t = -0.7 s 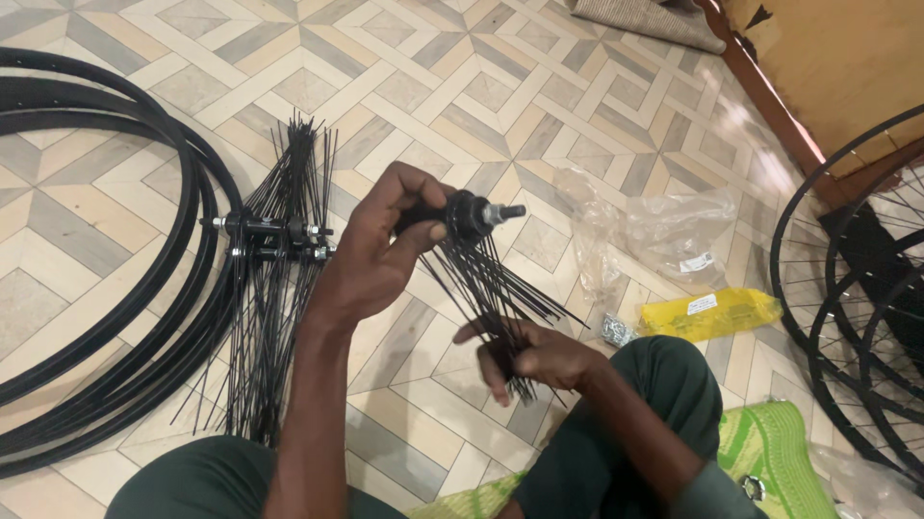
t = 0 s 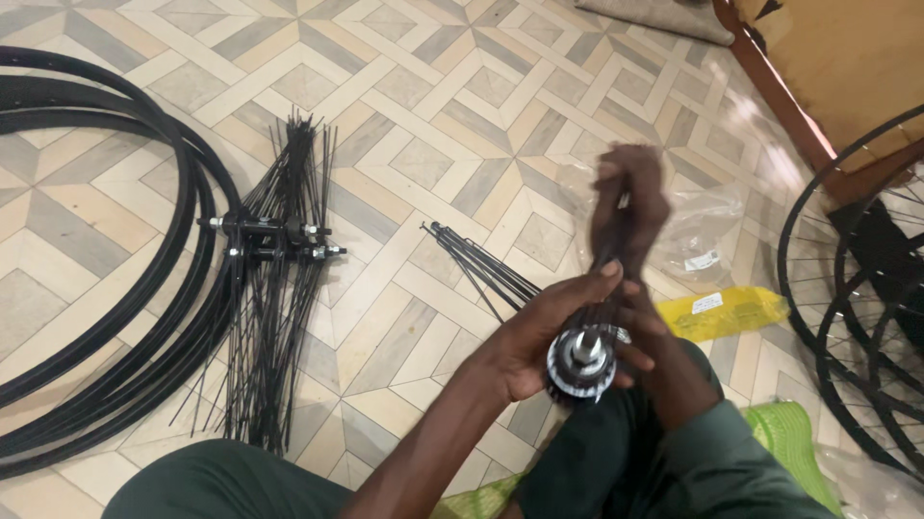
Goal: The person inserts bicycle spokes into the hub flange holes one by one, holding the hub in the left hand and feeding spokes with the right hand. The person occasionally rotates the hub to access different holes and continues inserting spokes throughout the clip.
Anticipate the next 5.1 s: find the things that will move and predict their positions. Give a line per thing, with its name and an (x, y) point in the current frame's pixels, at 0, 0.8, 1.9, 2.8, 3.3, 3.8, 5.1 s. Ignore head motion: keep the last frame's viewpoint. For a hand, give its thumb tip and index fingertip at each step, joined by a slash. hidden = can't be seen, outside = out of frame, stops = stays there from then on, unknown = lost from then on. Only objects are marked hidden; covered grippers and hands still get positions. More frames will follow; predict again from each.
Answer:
black bicycle hub with spokes: (580, 360) (404, 259) (414, 250) (435, 254) (435, 251) (447, 247) (449, 238)
bundle of loose black spokes: (484, 265) (482, 298) (479, 316) stops
small bunch of black spokes: hidden hidden (555, 297) (633, 215) (571, 223) (641, 217) (680, 199)
left hand: (605, 271)/(630, 294) (362, 177)/(366, 180) (332, 160)/(351, 179) (360, 158)/(379, 175) (357, 158)/(374, 175) (364, 164)/(375, 172) (359, 172)/(368, 179)
right hand: (609, 158)/(606, 162) (484, 291)/(484, 281) (536, 289)/(541, 273) (578, 220)/(591, 196) (548, 250)/(555, 236) (580, 214)/(592, 199) (621, 206)/(642, 187)

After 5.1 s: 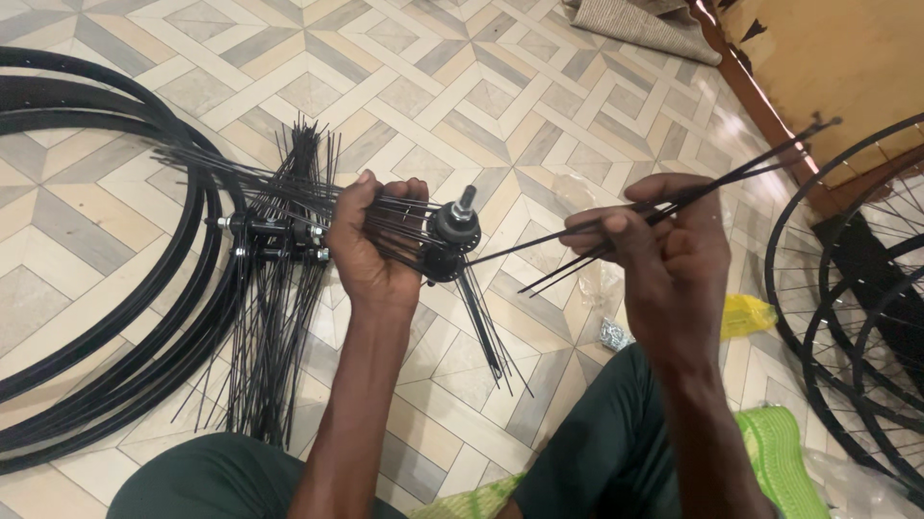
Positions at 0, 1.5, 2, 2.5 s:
small bunch of black spokes: (671, 206) (639, 217) (555, 230) (714, 187)
left hand: (363, 177)/(372, 184) (381, 188)/(378, 192) (380, 184)/(382, 188) (370, 183)/(369, 190)
right hand: (616, 213)/(636, 194) (578, 230)/(592, 218) (541, 272)/(550, 266) (685, 181)/(694, 163)

